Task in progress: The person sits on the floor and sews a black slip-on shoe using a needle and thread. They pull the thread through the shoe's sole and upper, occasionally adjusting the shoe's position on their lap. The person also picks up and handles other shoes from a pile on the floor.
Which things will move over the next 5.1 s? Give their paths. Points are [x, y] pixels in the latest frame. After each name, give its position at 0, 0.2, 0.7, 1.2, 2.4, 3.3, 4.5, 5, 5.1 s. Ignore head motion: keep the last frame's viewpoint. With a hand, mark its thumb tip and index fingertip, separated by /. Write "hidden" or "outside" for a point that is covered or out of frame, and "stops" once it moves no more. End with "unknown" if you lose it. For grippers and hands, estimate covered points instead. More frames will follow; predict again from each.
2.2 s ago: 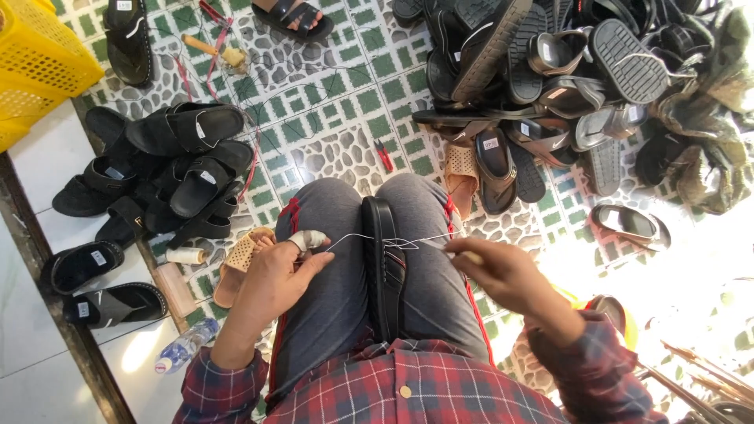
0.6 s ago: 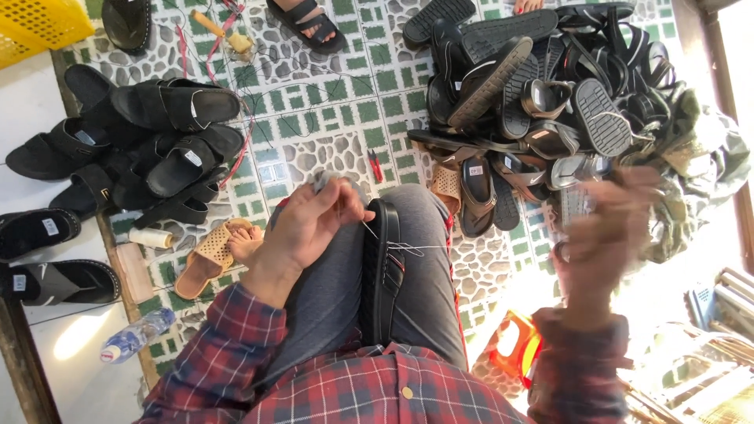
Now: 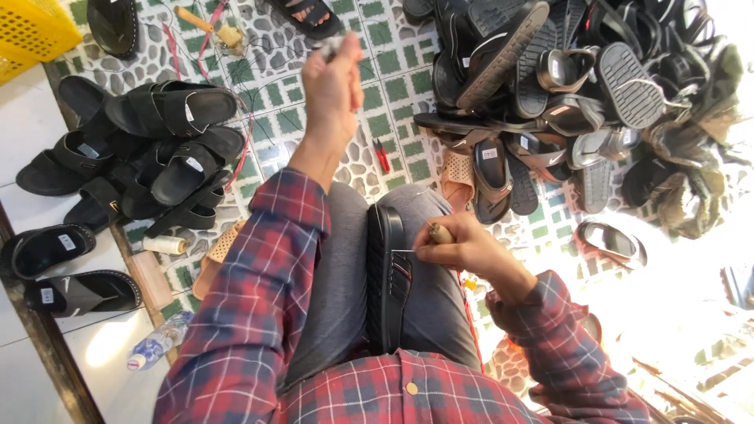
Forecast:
black slip-on sandal: [388, 278] [388, 278] [388, 278] [372, 278] [375, 300] [384, 320] [381, 297] [360, 332] [361, 335]
wooden-handled sewing awl: [438, 233] [426, 234] [394, 252] [413, 272] [412, 315] [421, 328] [414, 289] [416, 303] [415, 304]
white sewing thread: [398, 250] [392, 247] [346, 260] [275, 277] [275, 277] [275, 277] hidden [350, 344] [354, 332]
left hand: [351, 38]/[357, 60] [320, 60]/[326, 77] [305, 218]/[292, 207] [351, 342]/[336, 264] [361, 364]/[350, 355] [395, 331]/[383, 264] [396, 315]/[387, 248] [363, 344]/[365, 338] [371, 334]/[373, 329]
right hand: [418, 256]/[420, 256] [406, 251]/[403, 248] [373, 264]/[374, 267] [382, 286]/[385, 275] [392, 324]/[397, 310] [421, 333]/[404, 315] [413, 305]/[393, 290] [412, 316]/[395, 304] [413, 317]/[395, 304]

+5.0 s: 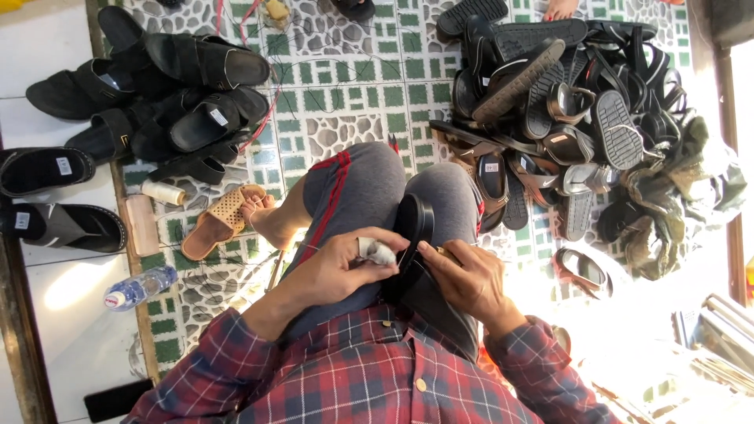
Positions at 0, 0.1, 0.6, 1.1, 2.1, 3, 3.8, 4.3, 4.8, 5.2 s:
black slip-on sandal: [408, 245] [410, 245] [427, 242] [433, 246] [433, 246] [433, 246] [433, 246] [433, 246] [387, 243] [409, 255]
wooden-handled sewing awl: [441, 251] [440, 251] [441, 259] [442, 266] [446, 271] [673, 277] [418, 250] [414, 253] [410, 255] hidden
white sewing thread: [398, 253] [404, 242] [432, 246] [428, 248] [425, 250] [456, 253] [391, 201] [398, 217] [407, 236] [416, 255]
left hand: [395, 271]/[396, 268] [405, 263]/[407, 258] [407, 247]/[400, 235] [379, 216]/[358, 222] [372, 228]/[346, 237] [382, 216]/[393, 224] [356, 69]/[355, 86] unknown
right hand: [435, 263]/[422, 249] [435, 265]/[421, 249] [471, 268]/[449, 249] [451, 284]/[440, 264] [447, 282]/[437, 270] [706, 265]/[704, 250] [402, 259]/[397, 254] [438, 276]/[448, 254] [405, 271]/[405, 252] [439, 270]/[433, 243]

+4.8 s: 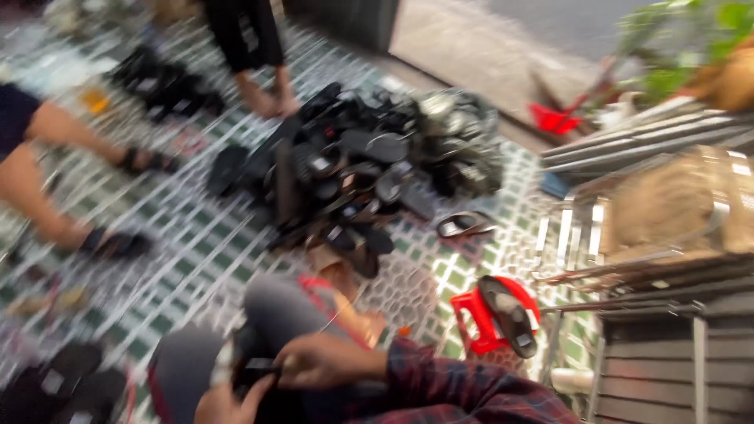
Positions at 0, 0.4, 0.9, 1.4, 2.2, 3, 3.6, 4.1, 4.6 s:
black slip-on sandal: [253, 377] [270, 369] [267, 373] [268, 364] [265, 365] [276, 364] stops
wooden-handled sewing awl: [278, 366] hidden hidden hidden hidden hidden hidden [312, 353] [299, 347]
white sewing thread: [266, 355] [271, 364] [271, 364] [236, 381] [178, 409] [265, 362] [265, 355] [246, 368] [241, 356]
left hand: [270, 378]/[240, 365] [256, 387]/[220, 354] [277, 371]/[235, 327] [274, 363]/[233, 322] [240, 361]/[240, 366] [208, 357]/[201, 382] [220, 408]/outside [189, 310]/[203, 327] [165, 329]/[154, 340]
right hand: [282, 383]/[275, 367] [305, 353]/[276, 344] [292, 354]/[260, 354] [283, 350]/[256, 349] [292, 350]/[268, 352] [308, 363]/[290, 356] [391, 244]/[387, 229] [304, 378]/[295, 369] [298, 344]/[267, 336]

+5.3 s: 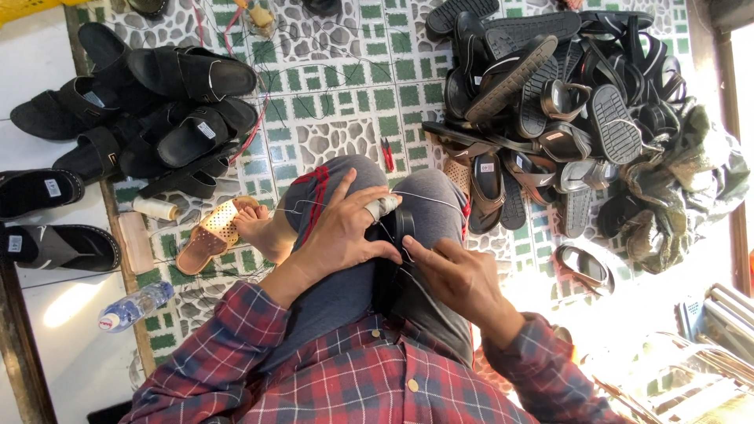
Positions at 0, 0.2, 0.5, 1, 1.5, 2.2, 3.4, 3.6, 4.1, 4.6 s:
wooden-handled sewing awl: [431, 262] [430, 257] [431, 261] [431, 271] [431, 281] hidden hidden hidden hidden hidden
white sewing thread: [418, 197] [418, 197] [404, 209] [402, 253] [408, 255] [407, 258] [428, 233] [428, 233] [428, 233] [416, 236]
left hand: [402, 265]/[398, 202] [399, 265]/[388, 216] [383, 273]/[390, 272] [389, 254]/[385, 241] [360, 198]/[335, 214] [339, 289]/[333, 289] [370, 223]/[368, 177] [397, 270]/[398, 204] [405, 260]/[396, 203] [389, 249]/[391, 247]
right hand: [425, 264]/[405, 244] [415, 265]/[404, 245] [426, 272]/[408, 254] [448, 273]/[428, 256] [441, 299]/[428, 280] [585, 264]/[572, 256] [434, 268]/[415, 246] [437, 264]/[412, 244] [418, 257]/[406, 239] [424, 259]/[407, 248]

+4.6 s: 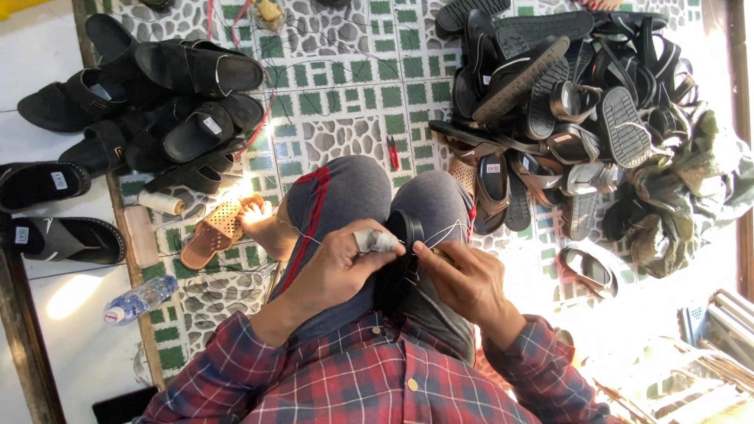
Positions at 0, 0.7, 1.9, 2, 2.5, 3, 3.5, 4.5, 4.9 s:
wooden-handled sewing awl: hidden hidden hidden [665, 276] [442, 278] hidden hidden hidden hidden
white sewing thread: [424, 240] [429, 254] [416, 253] [422, 255] [413, 238] [372, 220] [372, 220] [404, 243] [420, 246]
left hand: [397, 253]/[398, 251] [393, 227]/[371, 232] [342, 259]/[326, 265] [352, 279]/[354, 279] [419, 106]/[427, 128] [364, 182]/[346, 137] [410, 264]/[405, 205] [400, 249]/[395, 246] [382, 197]/[355, 212]
right hand: [431, 263]/[415, 251] [492, 298]/[471, 279] [606, 285]/[624, 275] [701, 266]/[703, 244] [424, 290]/[421, 285] [447, 264]/[425, 242] [437, 252]/[416, 239] [450, 255]/[428, 242] [482, 288]/[454, 269]

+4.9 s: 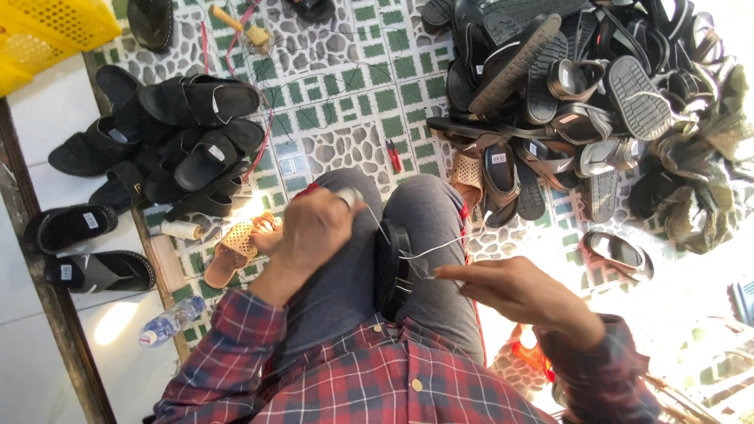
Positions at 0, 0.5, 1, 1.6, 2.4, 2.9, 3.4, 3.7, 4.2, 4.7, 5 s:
wooden-handled sewing awl: hidden [427, 268] [638, 217] [423, 253] hidden hidden hidden hidden hidden [445, 255] [422, 255]
white sewing thread: [403, 253] [398, 252] [407, 256] [346, 225] [427, 196] [402, 225] [375, 256] [390, 251] [414, 250] [414, 247] [392, 242]
left hand: [365, 208]/[341, 224] [335, 203]/[312, 220] [310, 292]/[308, 290] [257, 109]/[264, 125] [388, 272]/[382, 214] [395, 263]/[383, 214] [360, 270]/[367, 262] [372, 253]/[373, 240] [374, 238]/[345, 250] [374, 226]/[371, 218] [348, 225]/[348, 210]
right hand: [467, 291]/[437, 274] [436, 279]/[417, 259] [650, 222]/[637, 199] [414, 280]/[415, 278] [431, 260]/[402, 243] [415, 247]/[397, 239] [410, 254]/[397, 238] [410, 256]/[398, 243] [485, 269]/[459, 252] [447, 275]/[439, 256] [430, 268]/[422, 253]

